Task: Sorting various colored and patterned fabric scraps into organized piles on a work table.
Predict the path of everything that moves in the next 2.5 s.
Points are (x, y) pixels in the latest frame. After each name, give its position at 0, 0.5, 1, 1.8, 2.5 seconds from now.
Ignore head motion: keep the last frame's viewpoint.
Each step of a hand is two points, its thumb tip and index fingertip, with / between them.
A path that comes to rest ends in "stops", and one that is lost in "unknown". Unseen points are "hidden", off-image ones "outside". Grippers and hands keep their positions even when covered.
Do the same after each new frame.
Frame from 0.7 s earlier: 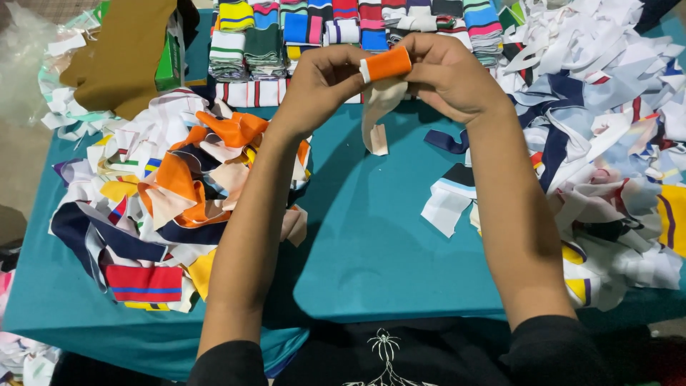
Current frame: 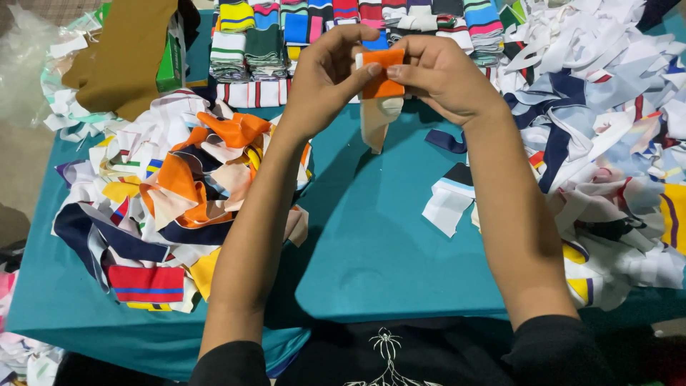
orange fabric strip with white edge: (383, 84) (379, 75) (386, 72) (385, 85) (381, 69)
left hand: (378, 69)/(380, 42) (376, 65)/(374, 58) (371, 76)/(385, 65) (376, 67)/(381, 48) (377, 74)/(378, 58)

